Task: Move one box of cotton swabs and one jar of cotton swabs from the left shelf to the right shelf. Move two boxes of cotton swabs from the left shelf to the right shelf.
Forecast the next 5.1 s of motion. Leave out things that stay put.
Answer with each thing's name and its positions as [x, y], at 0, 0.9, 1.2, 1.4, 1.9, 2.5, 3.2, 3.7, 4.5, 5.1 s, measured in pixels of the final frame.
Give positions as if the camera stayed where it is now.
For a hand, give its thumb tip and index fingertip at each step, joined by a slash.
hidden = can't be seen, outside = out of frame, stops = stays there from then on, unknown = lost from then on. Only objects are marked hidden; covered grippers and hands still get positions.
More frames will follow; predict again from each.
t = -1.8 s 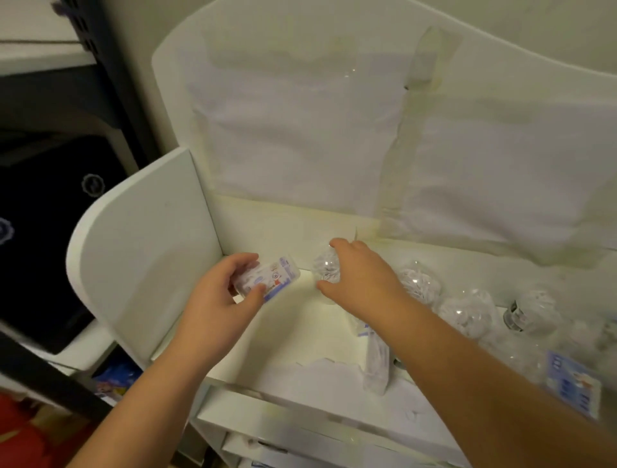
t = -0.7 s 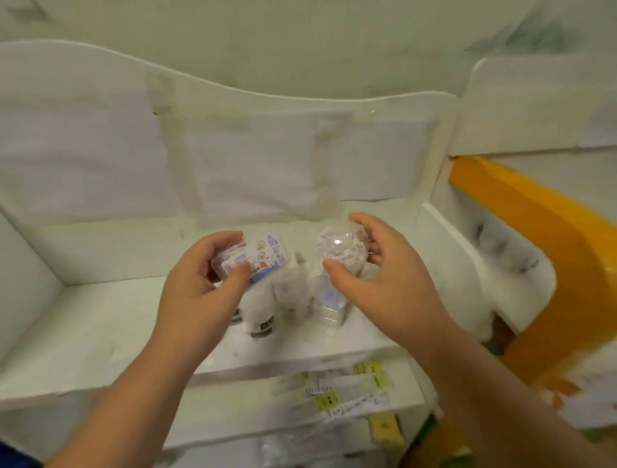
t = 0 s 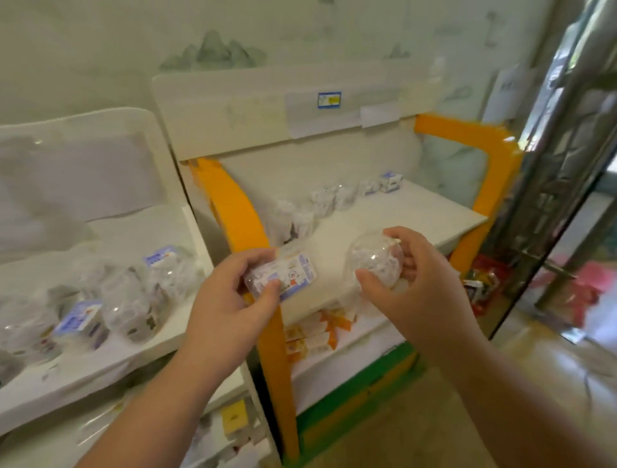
flat clear cotton swab box: [281, 275] [348, 208] [341, 199] [343, 194] [387, 173] [378, 186] stops
round clear cotton swab jar: [374, 259] [389, 202] [357, 199] [354, 197] stops
left hand: [278, 280]/[276, 253] [352, 208]/[347, 192] [346, 200]/[339, 187] [346, 195]/[339, 182] [388, 173]/[384, 163] [375, 195]/[376, 187] [380, 173]/[374, 158] [327, 203]/[306, 189] [37, 404]/outside outside
right hand: [359, 276]/[383, 229] [385, 210]/[391, 188] [359, 204]/[358, 185] [357, 204]/[354, 182] [418, 181]/[415, 168] [430, 187]/[428, 174] [408, 175]/[403, 164] [363, 192]/[351, 174] [157, 333]/[136, 294] outside

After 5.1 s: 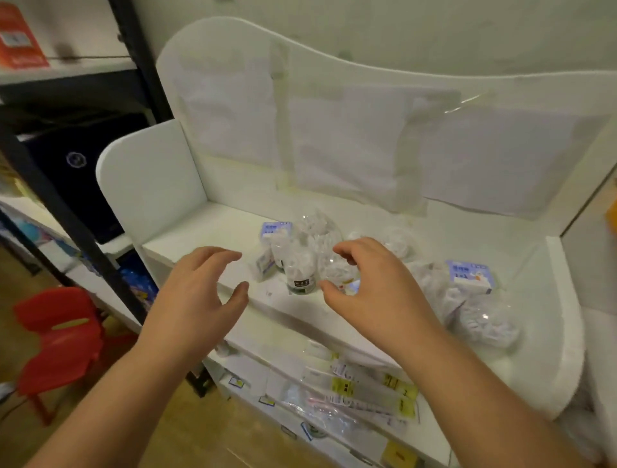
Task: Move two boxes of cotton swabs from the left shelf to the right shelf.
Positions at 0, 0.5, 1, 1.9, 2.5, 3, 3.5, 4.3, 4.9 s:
blue and white cotton swab box: [276, 234] [276, 234] [266, 228] [191, 201] [274, 237] outside hidden outside outside
flat clear cotton swab box: [261, 262] [261, 262] [261, 262] [246, 258] [329, 282] hidden hidden outside outside
left hand: [248, 281]/[242, 247] [253, 233]/[253, 213] [257, 241]/[260, 228] [192, 216]/[182, 196] [264, 260]/[262, 218] unknown
right hand: [321, 280]/[329, 247] [284, 241]/[293, 221] [266, 251]/[273, 228] [246, 255]/[242, 243] [330, 294]/[339, 264] unknown

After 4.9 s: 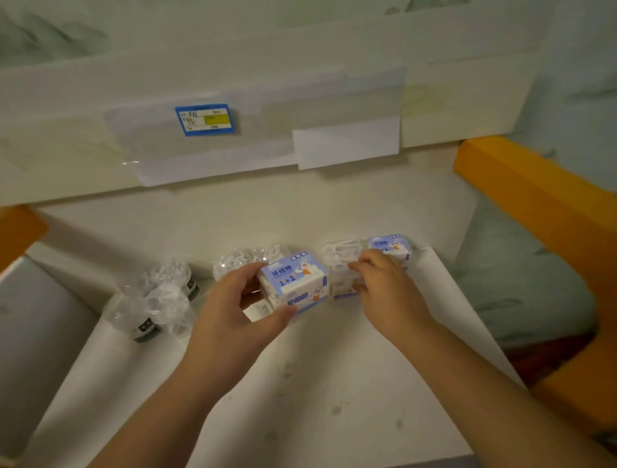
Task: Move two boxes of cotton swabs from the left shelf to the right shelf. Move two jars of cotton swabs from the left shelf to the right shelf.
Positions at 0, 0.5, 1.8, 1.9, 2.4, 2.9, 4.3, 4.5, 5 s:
blue and white cotton swab box: [294, 283] [404, 279] [399, 277] stops
left hand: [292, 311]/[274, 268] [399, 299]/[388, 255] [366, 289]/[357, 260] [329, 288]/[320, 259] [55, 408]/[38, 349] outside outside outside outside
right hand: [362, 285]/[351, 266] [445, 322]/[457, 286] [417, 310]/[423, 277] [393, 307]/[399, 275] [211, 348]/[214, 301] outside outside outside outside

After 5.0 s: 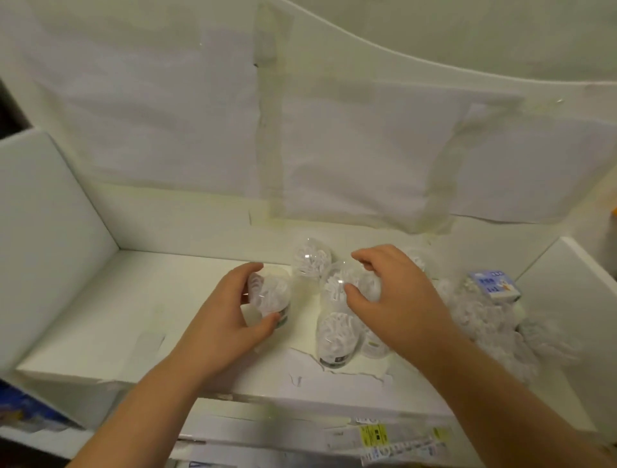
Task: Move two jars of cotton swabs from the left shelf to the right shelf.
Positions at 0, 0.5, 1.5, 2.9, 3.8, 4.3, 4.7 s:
small swab jar with black label: [271, 298] [231, 290] [468, 338] outside outside outside outside
round clear cotton swab jar: [312, 260] [307, 260] [598, 332] outside outside outside outside
left hand: [280, 318]/[263, 265] [241, 311]/[219, 254] [490, 365]/[464, 283] outside outside outside outside
right hand: [346, 285]/[349, 251] [294, 271]/[304, 237] outside outside outside outside outside

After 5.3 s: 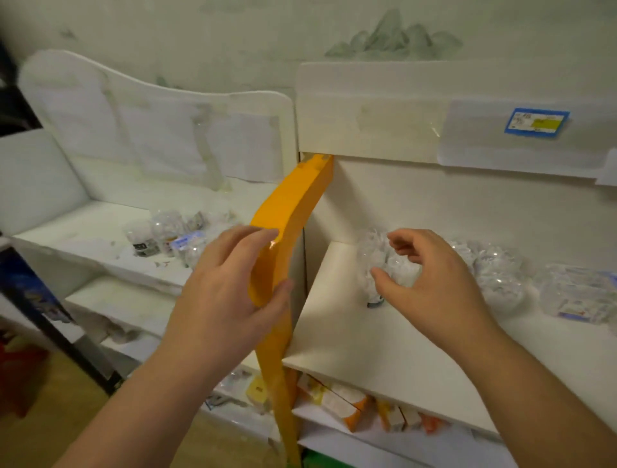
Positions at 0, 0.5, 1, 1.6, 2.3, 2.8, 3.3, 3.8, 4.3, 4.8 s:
small swab jar with black label: [143, 238] [143, 238] [143, 238] [143, 238] [106, 209] [94, 200] [112, 193] [138, 263] [289, 382] [420, 317]
round clear cotton swab jar: hidden hidden [172, 222] [172, 222] [173, 221] [163, 203] [172, 192] [177, 293] [396, 435] [515, 370]
left hand: [291, 283]/[277, 231] [40, 300]/[21, 246] [50, 259]/[34, 216] [107, 231]/[110, 199] [97, 216]/[100, 192] [86, 203]/[90, 179] [101, 200]/[105, 171] [120, 281]/[138, 234] [285, 420]/[303, 353] [428, 340]/[436, 286]
right hand: [373, 272]/[385, 237] [143, 284]/[157, 239] [129, 248]/[140, 220] [134, 226]/[146, 204] [142, 211]/[163, 195] [124, 200]/[150, 180] [127, 189]/[154, 165] [110, 296]/[167, 253] [338, 442]/[434, 414] [488, 369]/[560, 337]

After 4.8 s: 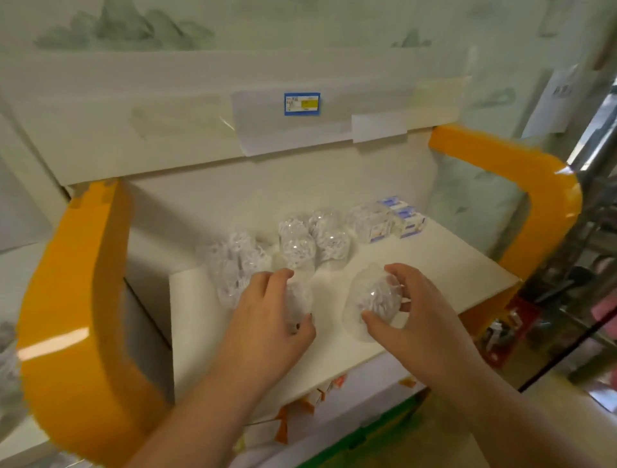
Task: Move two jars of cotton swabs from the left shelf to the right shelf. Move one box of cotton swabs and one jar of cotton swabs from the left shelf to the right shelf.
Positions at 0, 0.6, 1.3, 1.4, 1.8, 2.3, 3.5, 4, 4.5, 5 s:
small swab jar with black label: [296, 303] [284, 287] [274, 281] [274, 281] [274, 281] [274, 281] hidden hidden hidden hidden
round clear cotton swab jar: [373, 301] [323, 276] [315, 272] [315, 272] [315, 272] [315, 272] hidden hidden hidden hidden
left hand: [312, 319]/[296, 269] [294, 298]/[276, 280] [287, 295]/[269, 261] [283, 297]/[262, 263] [234, 328]/[201, 288] outside outside outside outside outside
right hand: [361, 314]/[386, 262] [324, 289]/[321, 251] [331, 275]/[323, 237] [334, 265]/[325, 232] [301, 273]/[291, 238] outside outside outside outside outside

